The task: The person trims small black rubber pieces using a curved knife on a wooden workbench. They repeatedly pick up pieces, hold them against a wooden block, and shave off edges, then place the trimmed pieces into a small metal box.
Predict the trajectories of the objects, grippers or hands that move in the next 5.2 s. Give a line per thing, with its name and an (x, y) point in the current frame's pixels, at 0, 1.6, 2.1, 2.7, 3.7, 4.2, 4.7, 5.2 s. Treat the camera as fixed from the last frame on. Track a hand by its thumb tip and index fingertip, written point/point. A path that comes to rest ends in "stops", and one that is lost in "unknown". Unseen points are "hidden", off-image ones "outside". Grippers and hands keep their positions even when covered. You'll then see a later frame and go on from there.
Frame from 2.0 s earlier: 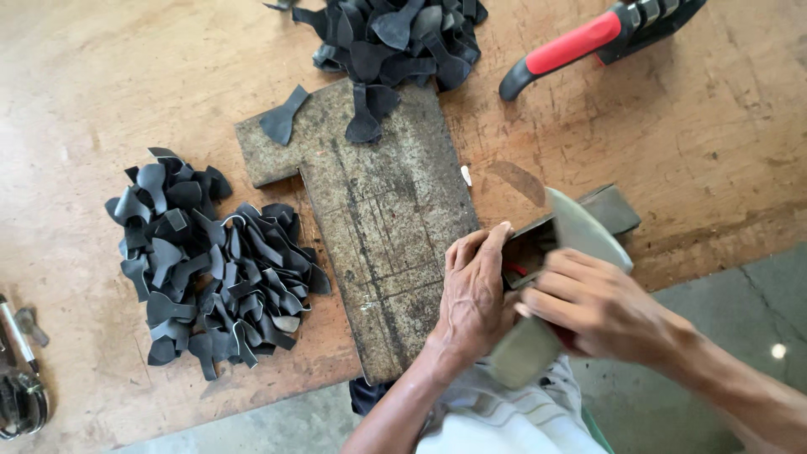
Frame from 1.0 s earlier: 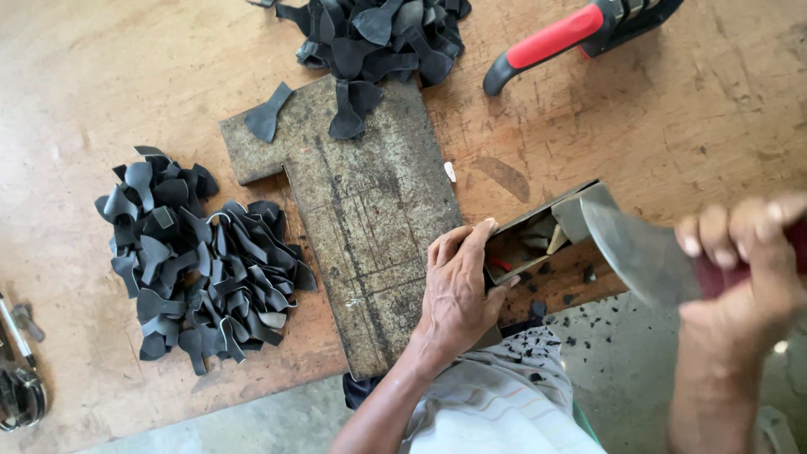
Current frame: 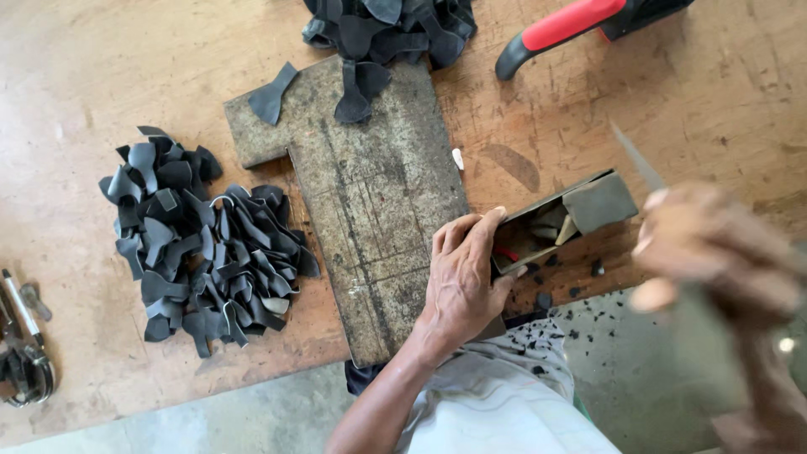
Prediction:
curved steel knife with red grip: (683, 259) (700, 214) (606, 256) (543, 249) (534, 322) (495, 417) (468, 416) (475, 409)
left hand: (513, 275)/(498, 208) (512, 250)/(507, 186) (318, 248)/(293, 226) (263, 210)/(252, 198) (473, 336)/(465, 306) (429, 340)/(422, 328) (429, 347)/(431, 342) (436, 328)/(448, 327)
right hand: (630, 290)/(643, 250) (764, 197)/(730, 204) (659, 218)/(628, 231) (597, 203)/(566, 216) (579, 333)/(553, 306) (465, 440)/(473, 414) (463, 442)/(428, 428) (458, 436)/(447, 420)

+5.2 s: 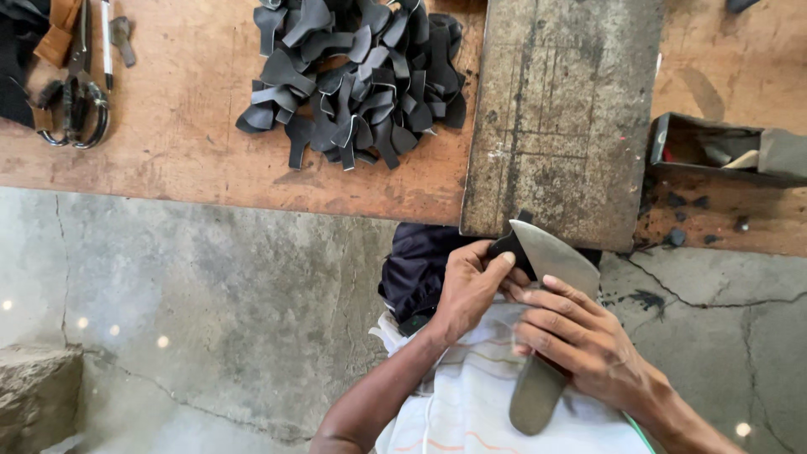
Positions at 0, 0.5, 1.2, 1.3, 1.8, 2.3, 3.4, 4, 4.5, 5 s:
curved steel knife with red grip: (552, 328) (553, 334) (571, 349) (569, 350) (544, 330) (560, 342) (547, 333) (560, 350) (542, 333) (527, 327)
small black rubber piece: (512, 245) (520, 250) (528, 250) (529, 252) (528, 257) (527, 255) (528, 259) (528, 256) (539, 262) (533, 266)
left hand: (510, 257)/(519, 262) (523, 243)/(533, 262) (529, 249)/(538, 270) (530, 251)/(537, 274) (527, 264)/(535, 272) (527, 253)/(534, 276) (523, 262)/(535, 276) (528, 257)/(529, 286) (532, 279)/(539, 288) (525, 278)/(535, 283)
right hand: (519, 351)/(518, 330) (515, 360)/(532, 344) (559, 389)/(558, 364) (560, 391)/(556, 364) (549, 375)/(538, 347) (543, 380)/(546, 360) (542, 371)/(543, 352) (562, 393)/(555, 365) (547, 374)/(538, 346) (531, 371)/(528, 346)

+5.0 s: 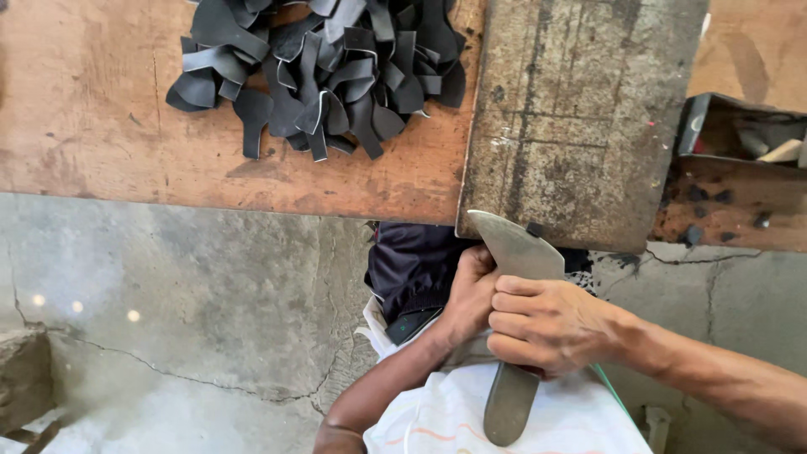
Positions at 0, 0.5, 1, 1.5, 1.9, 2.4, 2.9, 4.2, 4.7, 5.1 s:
curved steel knife with red grip: (522, 322) (551, 342) (540, 330) (531, 326) (566, 356) (538, 331) (539, 328) (533, 252) (589, 336) (552, 338)
left hand: (517, 258)/(527, 263) (524, 239)/(531, 263) (527, 252)/(536, 265) (519, 252)/(533, 261) (524, 239)/(529, 263) (528, 250)/(533, 263) (531, 251)/(539, 260) (537, 271)/(535, 263) (527, 247)/(541, 266) (527, 235)/(533, 260)
right hand: (525, 367)/(524, 344) (546, 383)/(546, 359) (543, 374)/(538, 352) (532, 370)/(529, 346) (558, 395)/(556, 372) (541, 372)/(530, 346) (537, 373)/(526, 347) (513, 297)/(514, 284) (567, 367)/(572, 351) (538, 371)/(543, 357)

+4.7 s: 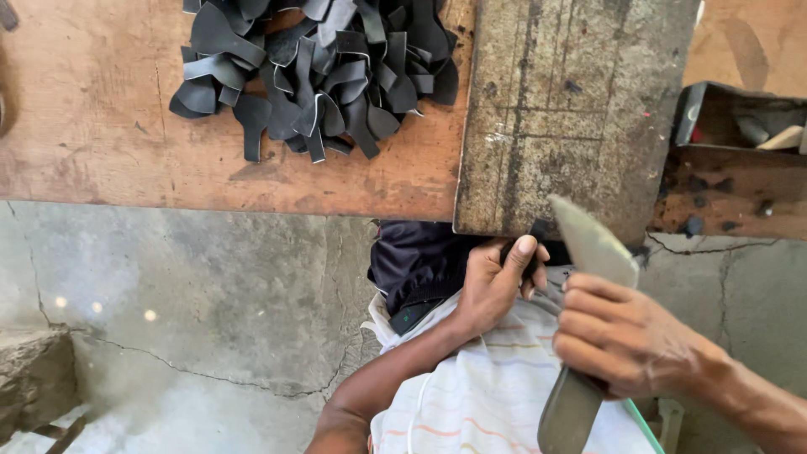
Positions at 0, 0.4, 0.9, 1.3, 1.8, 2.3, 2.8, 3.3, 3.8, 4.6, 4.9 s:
curved steel knife with red grip: (590, 328) (554, 331) (556, 337) (535, 314) (552, 333) (555, 326) (541, 314) (555, 333) (531, 310) (571, 359) (558, 343)
small black rubber piece: (531, 246) (527, 239) (536, 238) (533, 233) (535, 240) (527, 235) (537, 234) (526, 233) (532, 230) (533, 245) (530, 239)
left hand: (528, 241)/(543, 259) (528, 229)/(535, 253) (535, 236)/(539, 262) (527, 243)/(530, 253) (529, 245)/(535, 260) (526, 231)/(529, 252) (537, 256)/(540, 258) (528, 232)/(527, 260) (525, 251)/(534, 254) (540, 238)/(543, 271) (537, 230)/(542, 259)
right hand: (569, 359)/(572, 343) (541, 364)/(545, 349) (562, 385)/(551, 354) (536, 360)/(530, 336) (552, 375)/(548, 351) (551, 364)/(550, 345) (547, 353)/(535, 330) (554, 375)/(548, 349) (529, 338)/(522, 319) (535, 386)/(553, 380) (525, 364)/(541, 356)

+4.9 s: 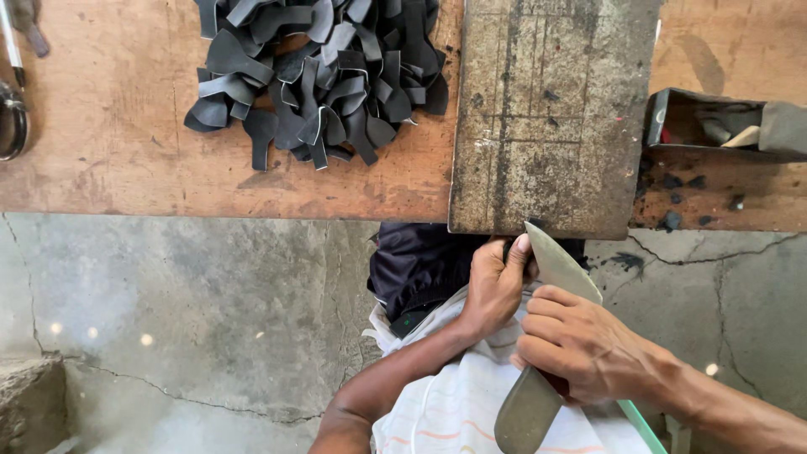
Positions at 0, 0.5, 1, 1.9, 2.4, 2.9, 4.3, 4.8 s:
curved steel knife with red grip: (552, 340) (538, 342) (514, 314) (549, 312) (538, 338) (531, 339) (537, 343) (529, 322)
small black rubber piece: (522, 245) (528, 252) (539, 250) (532, 250) (528, 249) (533, 253) (517, 250) (532, 252)
left hand: (528, 235)/(534, 263) (531, 251)/(533, 271) (529, 286)/(530, 280) (536, 275)/(539, 291) (526, 241)/(530, 253) (531, 259)/(531, 282) (522, 245)/(527, 254) (532, 296)/(535, 283)
right hand: (521, 364)/(536, 354) (539, 387)/(529, 356) (516, 357)/(496, 330) (541, 356)/(537, 330) (530, 379)/(525, 356) (532, 393)/(520, 356) (535, 384)/(534, 359) (532, 360)/(525, 338)

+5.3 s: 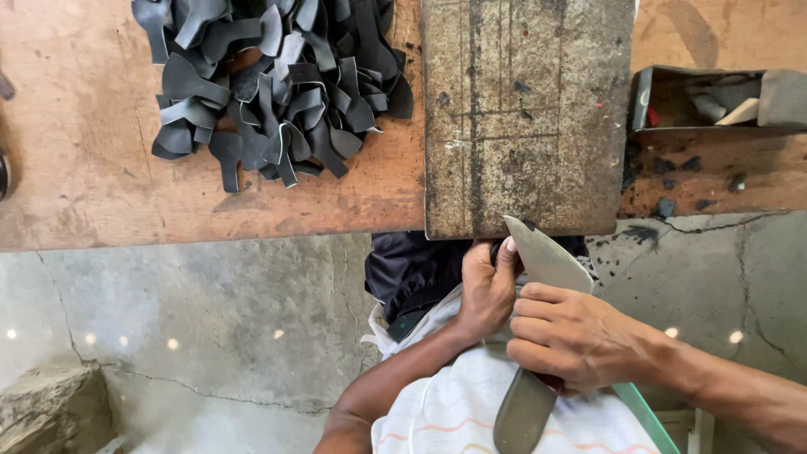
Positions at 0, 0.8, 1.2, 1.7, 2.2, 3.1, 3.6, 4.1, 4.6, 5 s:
curved steel knife with red grip: (543, 334) (514, 248) (611, 306) (763, 243) (717, 192) (638, 204) (556, 340) (543, 323) (548, 334) (544, 328)
small black rubber piece: (514, 242) (496, 206) (484, 181) (489, 184) (494, 187) (484, 239) (480, 219) (481, 226) (485, 221) (492, 216)
left hand: (513, 241)/(525, 251) (522, 273)/(525, 278) (482, 197)/(483, 182) (610, 301)/(626, 292) (493, 181)/(510, 173) (483, 248)/(482, 265) (476, 234)/(503, 257) (496, 233)/(518, 250) (505, 227)/(523, 245) (506, 223)/(523, 245)
right hand: (544, 378)/(531, 352) (515, 299)/(503, 278) (575, 337)/(585, 318) (691, 297)/(715, 296) (650, 198)/(683, 158) (635, 241)/(614, 219) (514, 393)/(525, 357) (510, 355)/(513, 328) (506, 345)/(526, 339) (506, 361)/(521, 334)

